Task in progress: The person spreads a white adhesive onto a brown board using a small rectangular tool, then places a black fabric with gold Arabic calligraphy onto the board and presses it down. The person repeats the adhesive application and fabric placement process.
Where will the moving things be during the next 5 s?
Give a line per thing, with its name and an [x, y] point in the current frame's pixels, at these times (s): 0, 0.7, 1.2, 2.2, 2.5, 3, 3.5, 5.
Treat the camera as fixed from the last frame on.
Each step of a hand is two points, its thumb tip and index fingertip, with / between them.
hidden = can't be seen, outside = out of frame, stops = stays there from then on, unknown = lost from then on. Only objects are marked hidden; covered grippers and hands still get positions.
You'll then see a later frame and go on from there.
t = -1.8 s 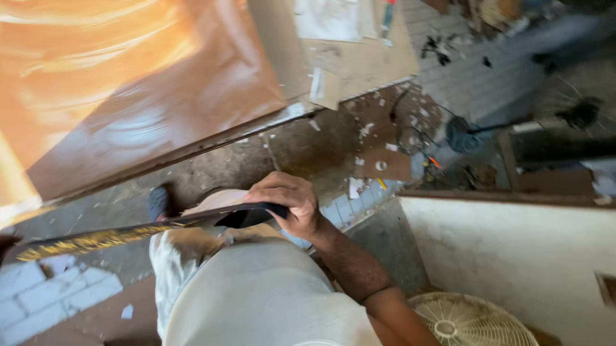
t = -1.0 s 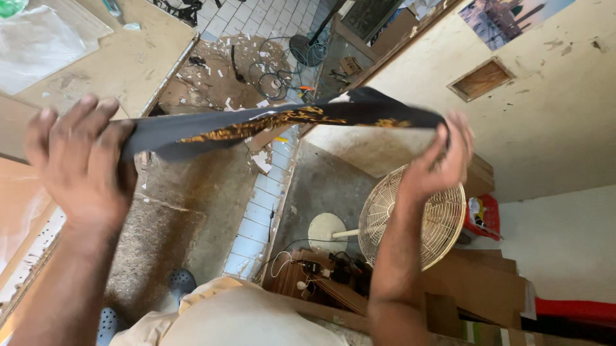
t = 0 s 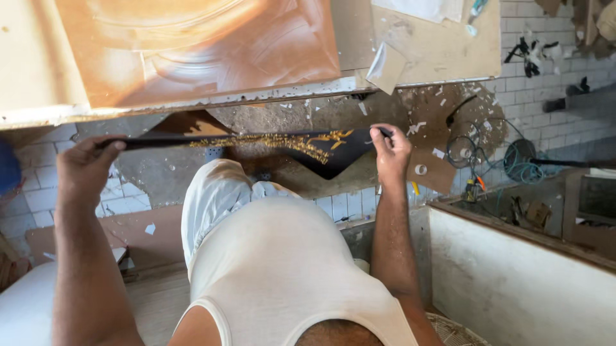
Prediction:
black fabric with gold Arabic calligraphy: [260, 143] [187, 77] outside outside outside outside outside outside
left hand: [122, 145]/[120, 138] outside outside outside outside outside outside [62, 32]/[73, 60]
right hand: [373, 132]/[375, 129] [361, 37]/[361, 36] outside outside outside outside outside [336, 20]/[339, 30]

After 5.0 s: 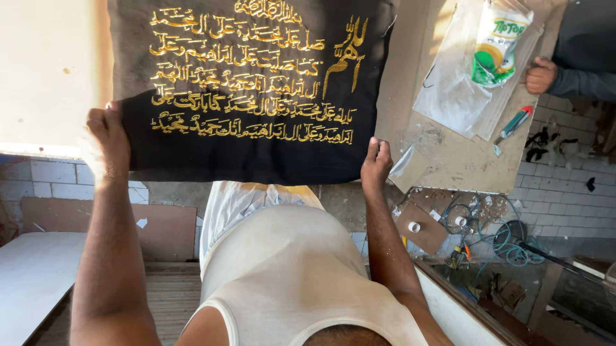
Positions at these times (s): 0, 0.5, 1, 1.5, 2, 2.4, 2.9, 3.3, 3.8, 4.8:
black fabric with gold Arabic calligraphy: [252, 82] [253, 81] [253, 77] [251, 68] [250, 65] [250, 69] [248, 70] [249, 69] [248, 70] [241, 66]
left hand: [112, 99]/[115, 122] [112, 98]/[122, 123] [110, 104]/[117, 122] outside outside outside outside outside outside outside
right hand: [374, 134]/[373, 138] [375, 134]/[372, 139] [377, 132]/[377, 138] outside/[393, 17] outside/[392, 14] outside/[388, 14] [385, 3]/outside [217, 57]/[240, 5] [240, 29]/outside [135, 52]/outside

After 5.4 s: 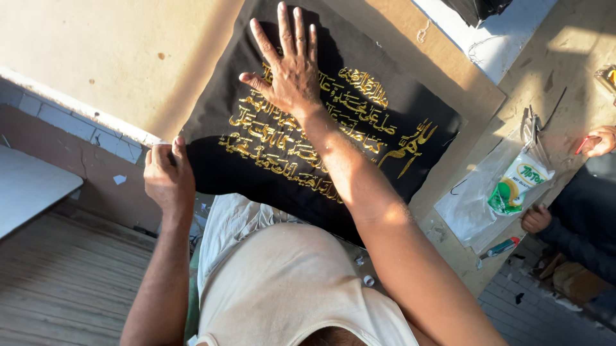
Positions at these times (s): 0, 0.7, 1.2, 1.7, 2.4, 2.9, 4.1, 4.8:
black fabric with gold Arabic calligraphy: [316, 130] [311, 135] [314, 131] [310, 134] [322, 139] [330, 136] [317, 147] [319, 140]
left hand: [180, 135]/[175, 149] [169, 138]/[178, 150] [169, 133]/[178, 149] [169, 132]/[176, 150] [186, 145]/[176, 135] [300, 153]/[310, 107] [299, 160]/[310, 112] [250, 208]/[279, 166]
right hand: [241, 79]/[253, 23] [236, 79]/[249, 20] [204, 214]/[193, 139] unknown

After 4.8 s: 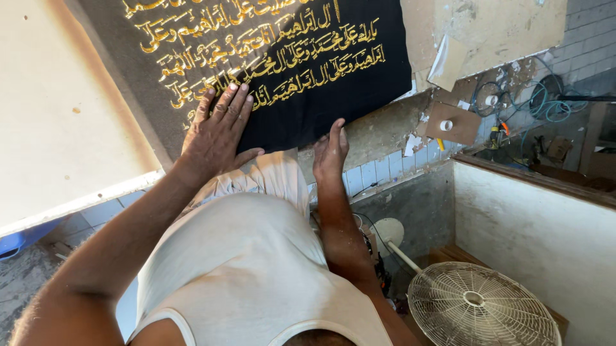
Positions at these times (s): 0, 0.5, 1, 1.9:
black fabric with gold Arabic calligraphy: [255, 38] [251, 35] [249, 29] [260, 26]
left hand: [262, 153]/[246, 97] [259, 154]/[247, 100] [309, 135]/[283, 83] [390, 106]/[384, 55]
right hand: [336, 122]/[327, 118] [350, 112]/[344, 105] [364, 106]/[357, 109] [398, 92]/[400, 89]

